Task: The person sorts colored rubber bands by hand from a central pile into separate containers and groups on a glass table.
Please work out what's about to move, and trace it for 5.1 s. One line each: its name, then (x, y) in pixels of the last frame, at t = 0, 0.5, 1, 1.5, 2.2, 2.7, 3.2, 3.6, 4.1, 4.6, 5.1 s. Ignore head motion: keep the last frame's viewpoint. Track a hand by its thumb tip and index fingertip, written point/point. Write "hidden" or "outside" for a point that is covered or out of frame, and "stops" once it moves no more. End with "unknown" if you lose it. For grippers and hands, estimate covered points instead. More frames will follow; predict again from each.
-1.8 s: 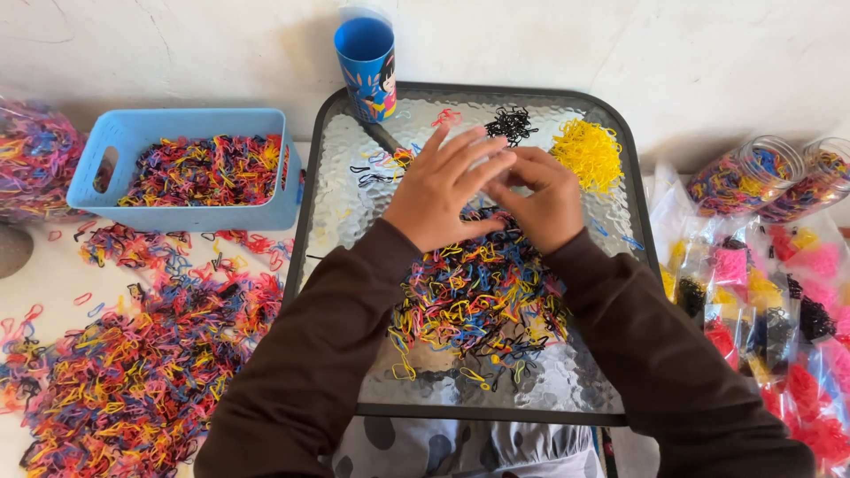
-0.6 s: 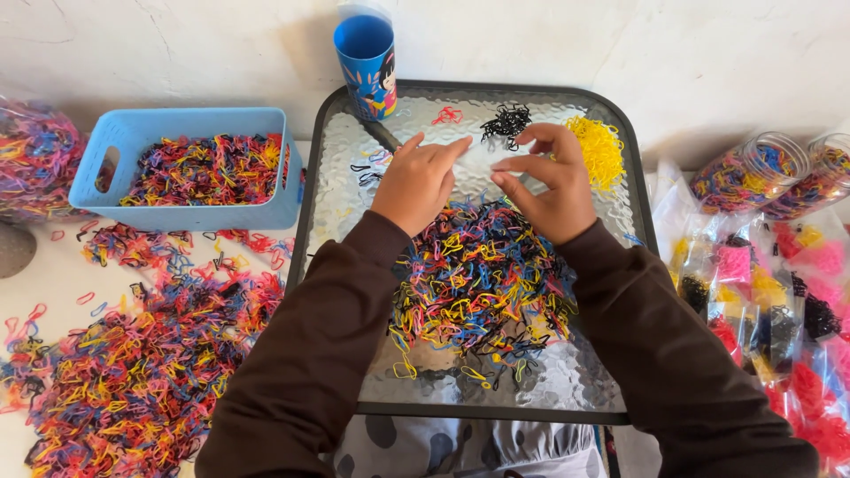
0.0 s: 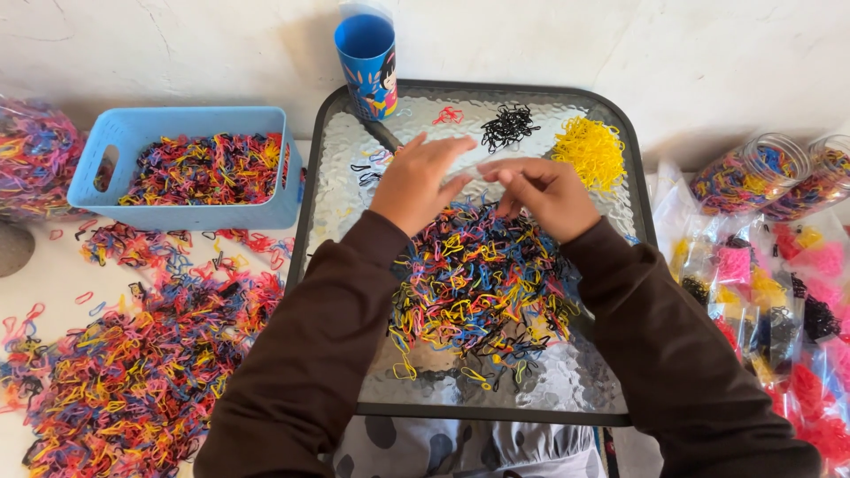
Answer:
small clear plastic bag: (475, 165) (473, 151) (469, 151) (470, 155) (470, 164) (471, 174) (459, 153) (460, 146) (492, 131) (542, 149) (548, 152)
left hand: (468, 177)/(475, 142) (445, 157)/(448, 148) (438, 148)/(442, 135) (458, 162)/(449, 140) (485, 191)/(467, 121) (478, 198)/(479, 147) (461, 170)/(457, 132) (460, 165)/(453, 130) (486, 157)/(487, 117) (535, 166)/(541, 131) (537, 175)/(542, 137)
right hand: (498, 173)/(483, 173) (515, 162)/(503, 171) (516, 161)/(501, 148) (525, 152)/(498, 164) (501, 180)/(486, 183) (498, 187)/(474, 179) (561, 128)/(556, 123) (575, 131)/(568, 113) (575, 164)/(590, 132) (588, 157)/(589, 144) (605, 136)/(606, 129)

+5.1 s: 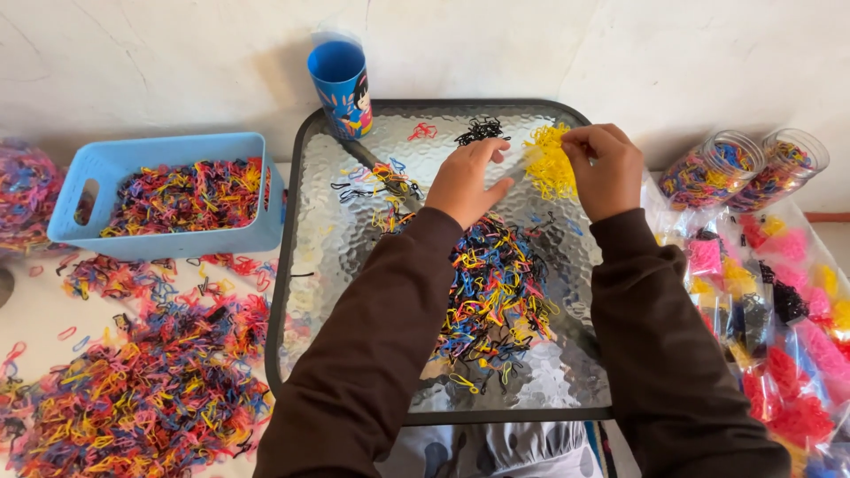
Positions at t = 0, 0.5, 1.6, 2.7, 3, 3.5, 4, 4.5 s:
small clear plastic bag: (515, 162) (512, 164) (503, 139) (509, 170) stops
bunch of yellow rubber bands: (552, 161) (548, 158) (552, 157) (542, 160) (541, 162) stops
left hand: (507, 185)/(508, 148) (506, 189)/(505, 147) (519, 160)/(492, 127) (509, 195)/(499, 159) (511, 194)/(500, 159) (513, 192)/(503, 158) (517, 186)/(504, 155) (519, 187)/(506, 153)
right hand: (567, 145)/(566, 137) (545, 153)/(542, 148) (558, 158)/(567, 132) (541, 161)/(536, 151) (543, 165)/(536, 151) (541, 164)/(538, 147) (561, 155)/(552, 144) (527, 164)/(529, 162)

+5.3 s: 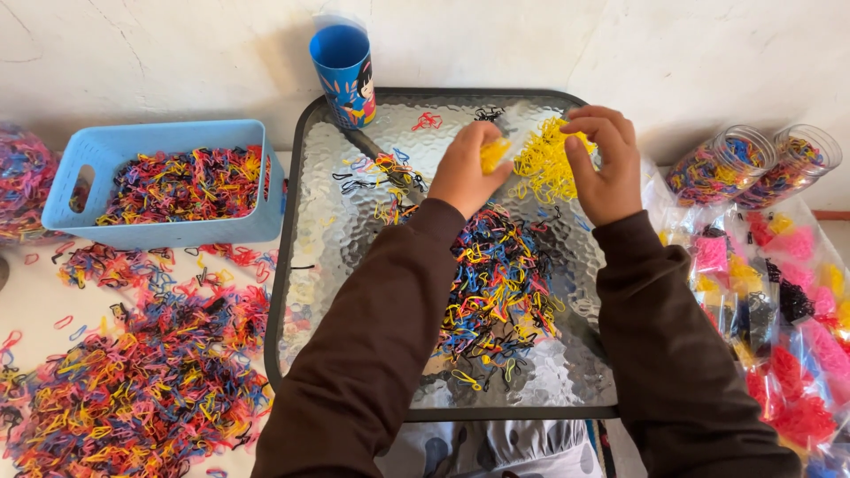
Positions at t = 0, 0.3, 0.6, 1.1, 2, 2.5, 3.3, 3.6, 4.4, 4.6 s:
small clear plastic bag: (503, 141) (498, 135) (506, 147) (509, 159) (509, 161) stops
left hand: (511, 165)/(497, 134) (508, 161)/(490, 132) (512, 167)/(496, 137) (508, 180)/(502, 142) stops
right hand: (573, 133)/(566, 132) (512, 194)/(512, 184) (545, 159)/(571, 124) (567, 145)/(565, 122) (543, 175)/(557, 137) (564, 146)/(563, 136) (566, 138)/(562, 133) (555, 151)/(549, 146) (549, 161)/(562, 146) (543, 164)/(556, 150)

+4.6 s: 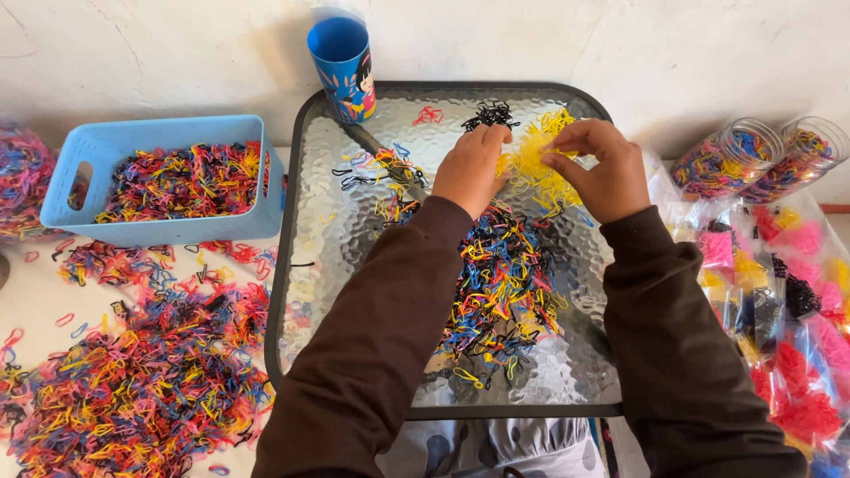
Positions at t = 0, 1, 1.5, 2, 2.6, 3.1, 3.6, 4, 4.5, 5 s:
small clear plastic bag: (514, 161) (498, 122) (498, 128) (507, 142) (513, 154) (515, 160) stops
bunch of yellow rubber bands: (542, 157) (547, 156) (550, 138) (547, 159) (557, 158) (545, 162) (538, 158) (533, 158) (525, 155) (517, 159)
left hand: (506, 179)/(506, 141) (521, 141)/(495, 119) (522, 144)/(493, 121) (513, 161)/(496, 133) (506, 175)/(497, 141) (504, 181)/(499, 143) (506, 183)/(504, 144) (506, 183)/(506, 146) (511, 178)/(502, 144) (525, 180)/(513, 143)
right hand: (547, 158)/(560, 143) (556, 144)/(548, 128) (538, 146)/(563, 111) (538, 172)/(544, 146) (576, 142)/(566, 130) (546, 160)/(542, 145) (543, 169)/(556, 138) (538, 165)/(571, 142) (557, 147)/(565, 139) (532, 163)/(529, 158)

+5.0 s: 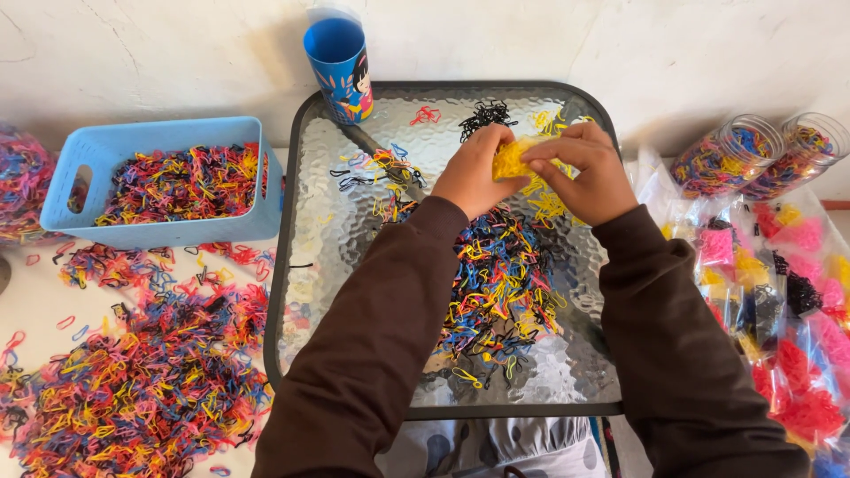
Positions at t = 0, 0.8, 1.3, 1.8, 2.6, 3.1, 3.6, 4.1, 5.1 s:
small clear plastic bag: (521, 157) (532, 152) (528, 146) (533, 149) (503, 116) (499, 116) (497, 116) (499, 118) (527, 144)
bunch of yellow rubber bands: (517, 158) (531, 154) (526, 150) (531, 153) (500, 124) (496, 124) (495, 124) (497, 126) (524, 148)
left hand: (525, 179)/(512, 142) (533, 186)/(526, 140) (529, 184)/(521, 143) (529, 186)/(531, 142) (519, 153)/(494, 113) (514, 153)/(490, 116) (515, 151)/(489, 114) (515, 156)/(490, 117) (523, 167)/(518, 128)
right hand: (531, 161)/(529, 157) (576, 136)/(550, 153) (541, 149)/(556, 149) (564, 137)/(561, 138) (564, 151)/(565, 128) (524, 164)/(525, 146) (569, 184)/(558, 194) (522, 187)/(531, 159) (601, 114)/(599, 108)

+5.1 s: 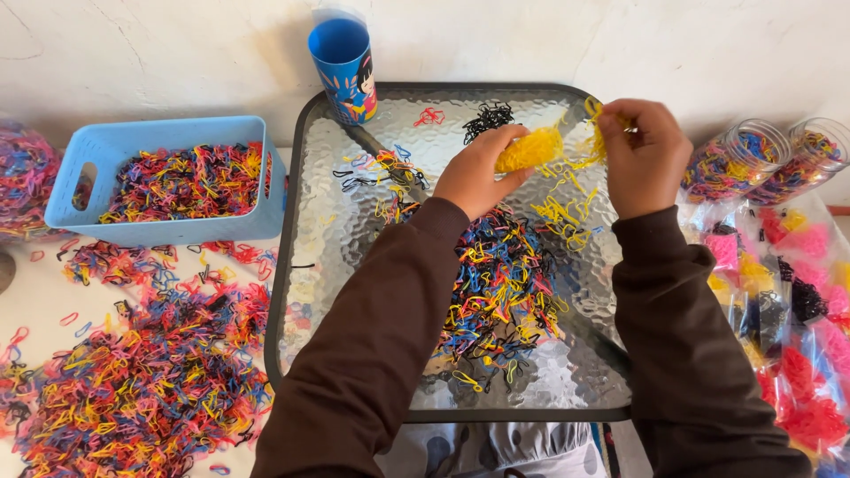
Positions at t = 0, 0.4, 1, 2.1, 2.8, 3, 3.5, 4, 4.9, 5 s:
small clear plastic bag: (534, 146) (535, 151) (534, 148) (531, 153) (531, 156) (531, 156) (532, 155) (533, 153) (507, 124) (509, 125)
bunch of yellow rubber bands: (531, 150) (532, 154) (531, 151) (528, 154) (529, 158) (530, 157) (531, 156) (533, 155) (506, 129) (508, 130)
left hand: (530, 169)/(526, 130) (525, 172)/(530, 135) (520, 170)/(522, 132) (538, 171)/(527, 138) (532, 174)/(529, 141) (533, 172)/(528, 139) (532, 172)/(533, 137) (533, 173)/(534, 137) (524, 136)/(502, 108) (525, 139)/(503, 108)
right hand: (609, 117)/(608, 111) (615, 110)/(617, 110) (604, 119)/(606, 115) (593, 121)/(597, 119) (565, 140)/(571, 133) (574, 137)/(577, 132) (566, 144)/(575, 133) (581, 147)/(575, 129) (538, 155)/(541, 126) (519, 174)/(524, 147)

